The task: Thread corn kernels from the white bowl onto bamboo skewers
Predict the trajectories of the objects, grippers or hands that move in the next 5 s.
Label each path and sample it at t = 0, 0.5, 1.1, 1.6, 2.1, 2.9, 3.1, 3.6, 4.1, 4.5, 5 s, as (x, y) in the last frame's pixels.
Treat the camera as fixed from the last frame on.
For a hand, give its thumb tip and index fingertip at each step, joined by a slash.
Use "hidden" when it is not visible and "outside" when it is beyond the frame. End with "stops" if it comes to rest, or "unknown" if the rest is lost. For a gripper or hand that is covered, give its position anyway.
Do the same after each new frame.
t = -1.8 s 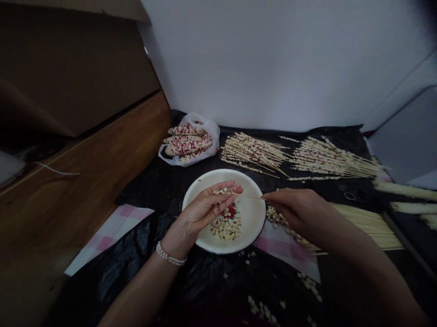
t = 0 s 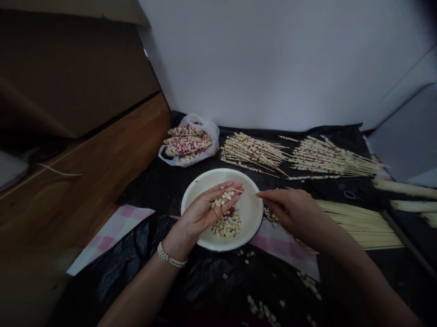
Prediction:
bamboo skewer: (256, 194) (255, 194) (253, 193) (253, 194) (253, 194) (253, 193) (243, 208) (252, 195) (251, 196) (248, 207) (255, 193)
left hand: (229, 192)/(235, 183) (227, 190)/(232, 184) (224, 188)/(226, 180) (224, 189)/(226, 181) (226, 191)/(228, 183) (206, 173)/(232, 175) (203, 174)/(230, 175) (222, 191)/(230, 176) (225, 188)/(231, 181) (213, 180)/(230, 180) (229, 199)/(233, 181)
right hand: (268, 201)/(253, 198) (265, 202)/(252, 197) (264, 204)/(251, 197) (265, 204)/(252, 198) (267, 206)/(252, 196) (263, 204)/(251, 197) (260, 213)/(245, 210) (262, 203)/(250, 197) (261, 203)/(249, 196) (262, 211)/(248, 207) (264, 200)/(254, 195)

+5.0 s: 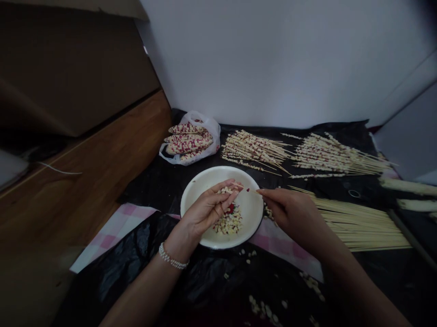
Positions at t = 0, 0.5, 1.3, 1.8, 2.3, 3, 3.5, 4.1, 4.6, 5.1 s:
handful of corn kernels: (225, 193) (221, 200) stops
left hand: (231, 197)/(234, 179) (229, 191)/(229, 184) (227, 188)/(230, 181) (226, 188)/(228, 182) (226, 189)/(229, 183) (226, 190)/(228, 183) (230, 191)/(231, 185) (226, 186)/(229, 182) (228, 187)/(230, 184) (229, 188)/(230, 185)

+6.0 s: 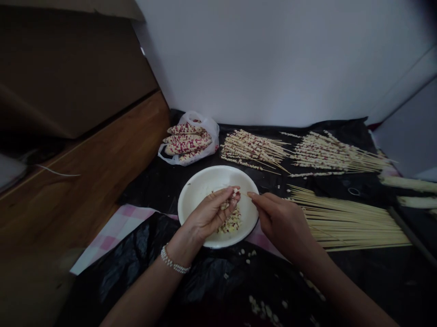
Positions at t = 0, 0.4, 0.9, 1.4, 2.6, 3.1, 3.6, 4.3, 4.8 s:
bamboo skewer: (249, 196) (243, 206) (254, 192) (253, 192) (249, 198) (252, 194) stops
handful of corn kernels: (225, 204) (221, 194) (227, 194) (228, 198) (224, 194) (226, 194) (226, 196) (222, 200) (222, 198)
left hand: (231, 189)/(236, 188) (206, 177)/(228, 176) (222, 196)/(229, 177) (226, 187)/(233, 183) (209, 180)/(230, 179) (213, 181)/(233, 181) (226, 189)/(230, 182) (228, 191)/(229, 180) (225, 188)/(225, 181)
right hand: (258, 204)/(248, 196) (258, 212)/(244, 206) (264, 201)/(254, 193) (262, 201)/(252, 193) (257, 207)/(248, 201) (260, 202)/(251, 194) stops

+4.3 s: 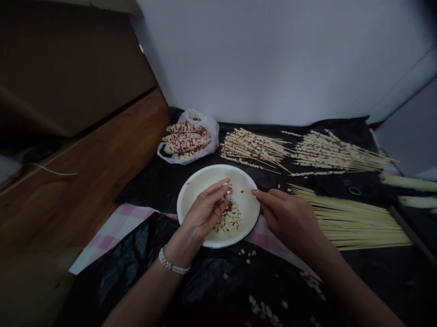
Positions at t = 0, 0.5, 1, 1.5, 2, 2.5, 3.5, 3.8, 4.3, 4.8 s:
bamboo skewer: (252, 193) (253, 194) (253, 194) (252, 195) (251, 197) (250, 200) (251, 199) (251, 199) (256, 191) (285, 172)
handful of corn kernels: (222, 200) (221, 197) (221, 196) (219, 199) (221, 199) (223, 200) (223, 201) (229, 206) (231, 196) (266, 198)
left hand: (228, 190)/(228, 179) (224, 188)/(225, 180) (224, 186)/(225, 180) (223, 186)/(222, 179) (225, 186)/(225, 180) (226, 187)/(227, 181) (227, 187)/(228, 182) (233, 192)/(234, 187) (230, 209)/(236, 179) (274, 194)/(282, 183)
right hand: (261, 202)/(251, 192) (262, 201)/(252, 192) (262, 202)/(252, 192) (261, 203)/(252, 193) (260, 206)/(251, 194) (259, 209)/(250, 195) (259, 208)/(250, 195) (257, 208)/(250, 195) (263, 200)/(256, 188) (292, 184)/(285, 171)

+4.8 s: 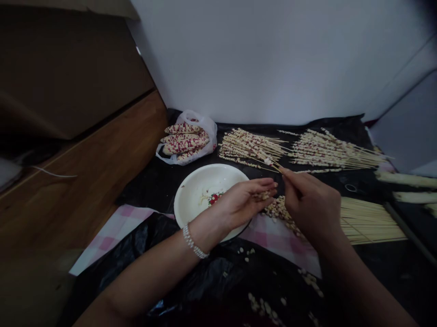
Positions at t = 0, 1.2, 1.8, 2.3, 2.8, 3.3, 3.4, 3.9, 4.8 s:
bamboo skewer: (280, 170) (246, 194) (247, 194) (248, 189) (247, 190) (242, 195) stops
handful of corn kernels: hidden hidden (222, 225) (214, 197) (212, 202) (210, 203) (210, 204) stops
left hand: (269, 191)/(277, 181) (242, 245)/(243, 227) (236, 207)/(228, 219) (211, 184)/(225, 180) (220, 195)/(223, 178) (215, 187)/(215, 181) (215, 187)/(215, 180) (216, 188)/(216, 180) (220, 190)/(219, 185)
right hand: (286, 182)/(280, 169) (252, 201)/(244, 196) (253, 200)/(245, 195) (254, 198)/(247, 190) (254, 199)/(246, 190) (251, 204)/(242, 194) (251, 204)/(242, 195) (253, 202)/(245, 193) (258, 207)/(245, 194)

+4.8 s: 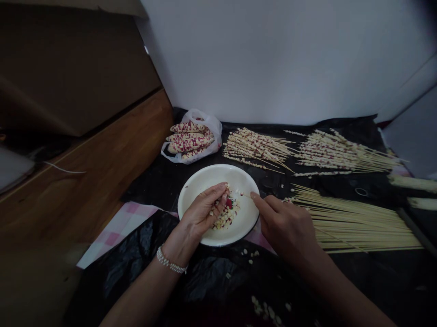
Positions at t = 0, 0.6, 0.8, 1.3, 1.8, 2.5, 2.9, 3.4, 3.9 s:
bamboo skewer: (251, 197) (255, 193) (258, 190) (253, 194) (251, 196) (251, 196) (251, 197) (250, 199) (252, 195)
handful of corn kernels: (216, 206) (222, 204) (219, 204) (218, 202) (218, 203) (217, 204) (218, 205) (222, 208) (221, 194)
left hand: (225, 190)/(224, 184) (227, 187)/(228, 184) (224, 186)/(226, 183) (224, 188)/(222, 183) (224, 188)/(224, 179) (223, 187)/(224, 181) (226, 187)/(227, 181) (230, 190)/(233, 185) (220, 209)/(225, 173)

